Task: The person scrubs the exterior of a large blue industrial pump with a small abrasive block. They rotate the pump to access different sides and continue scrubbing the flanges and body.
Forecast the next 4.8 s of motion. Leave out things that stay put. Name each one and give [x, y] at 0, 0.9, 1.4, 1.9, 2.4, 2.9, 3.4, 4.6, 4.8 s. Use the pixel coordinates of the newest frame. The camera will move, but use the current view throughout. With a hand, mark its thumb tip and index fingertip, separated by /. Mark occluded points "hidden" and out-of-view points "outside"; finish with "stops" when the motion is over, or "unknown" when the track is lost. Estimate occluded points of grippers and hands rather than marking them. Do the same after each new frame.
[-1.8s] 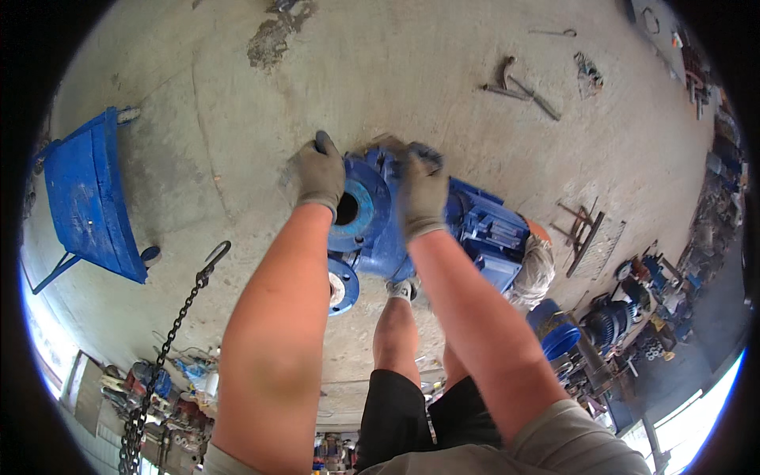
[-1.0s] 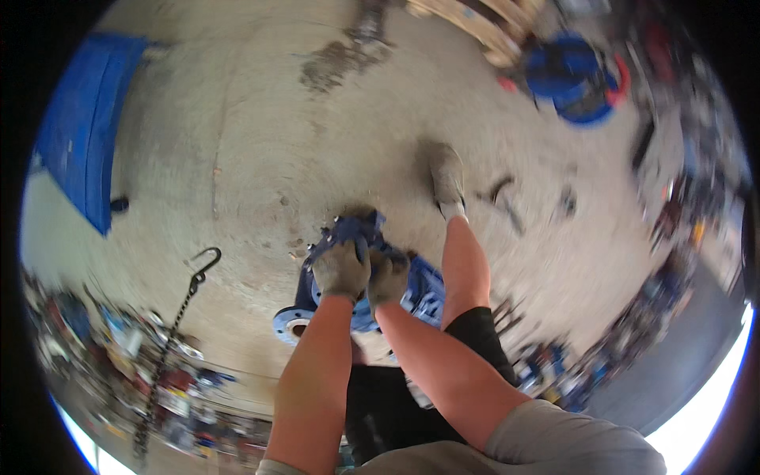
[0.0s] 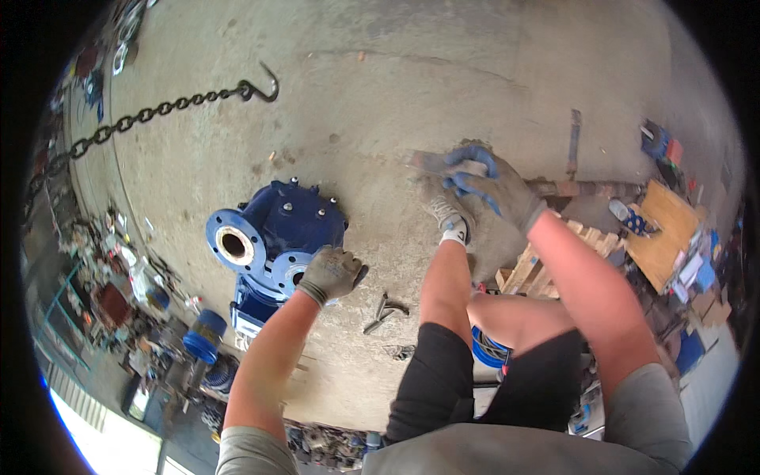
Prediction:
small flat brush with dark handle: [437, 164] [340, 236] [335, 216] [329, 226] [324, 240] [334, 239] [345, 219] [331, 271] [342, 252]
left hand: [363, 272]/[351, 271] [261, 304]/[266, 299] [274, 307]/[261, 296] [282, 308]/[250, 306] [270, 307]/[250, 299] [262, 306]/[247, 296] stops
right hand: [455, 184]/[450, 163] [352, 237]/[344, 229] [342, 224]/[322, 215] [335, 222]/[329, 222] [335, 228]/[326, 226] [346, 230]/[333, 226] [347, 224]/[339, 219] [344, 262]/[337, 255] [347, 254]/[345, 247]

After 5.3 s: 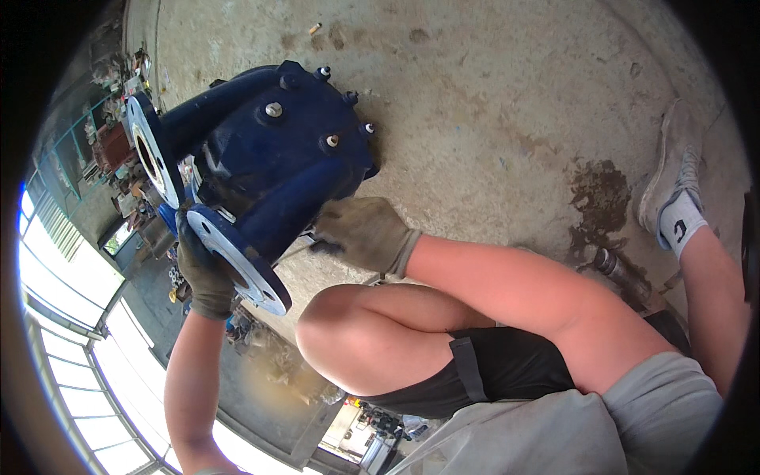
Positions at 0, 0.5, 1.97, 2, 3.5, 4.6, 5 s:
small flat brush with dark handle: [304, 248] [370, 197] [342, 127] [349, 137] [264, 140] [274, 143] [261, 125]
left hand: [181, 226]/[190, 205] [181, 227]/[191, 208] [207, 238]/[191, 216] [209, 238]/[191, 217] [228, 232]/[191, 205] [224, 231]/[199, 205] [219, 230]/[191, 205]
right hand: [327, 244]/[332, 229] [370, 201]/[376, 197] [336, 132]/[333, 131] [338, 136]/[337, 133] [259, 159]/[268, 135] [266, 154]/[277, 126] [265, 149]/[272, 118]

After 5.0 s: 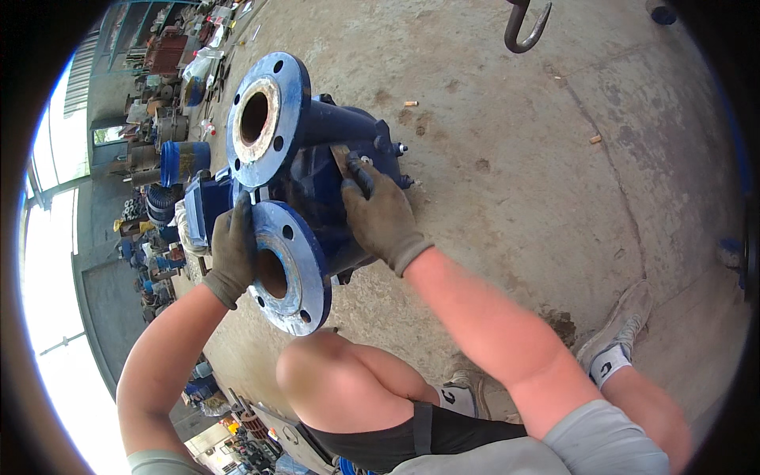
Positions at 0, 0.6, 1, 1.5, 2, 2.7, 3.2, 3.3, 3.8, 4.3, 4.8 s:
small flat brush with dark handle: [350, 167] [352, 162] [352, 208] [357, 230] [384, 224] [392, 178] [384, 161] [403, 184] [401, 153] [405, 136] [475, 126]
left hand: [247, 220]/[247, 185] [248, 214]/[249, 185] [246, 214]/[245, 183] [244, 200]/[249, 194] [243, 208]/[250, 204] [242, 221]/[238, 186] [238, 220]/[239, 188] [239, 221]/[238, 190] [248, 225]/[242, 195] [257, 205]/[271, 231] [292, 219]/[303, 233]
right hand: [347, 191]/[357, 166] [355, 183]/[360, 159] [360, 233]/[356, 203] [374, 254]/[360, 223] [392, 241]/[372, 219] [388, 184]/[381, 178] [384, 176]/[382, 163] [392, 181]/[386, 173] [391, 153]/[385, 152] [397, 137]/[388, 138] [468, 138]/[473, 128]

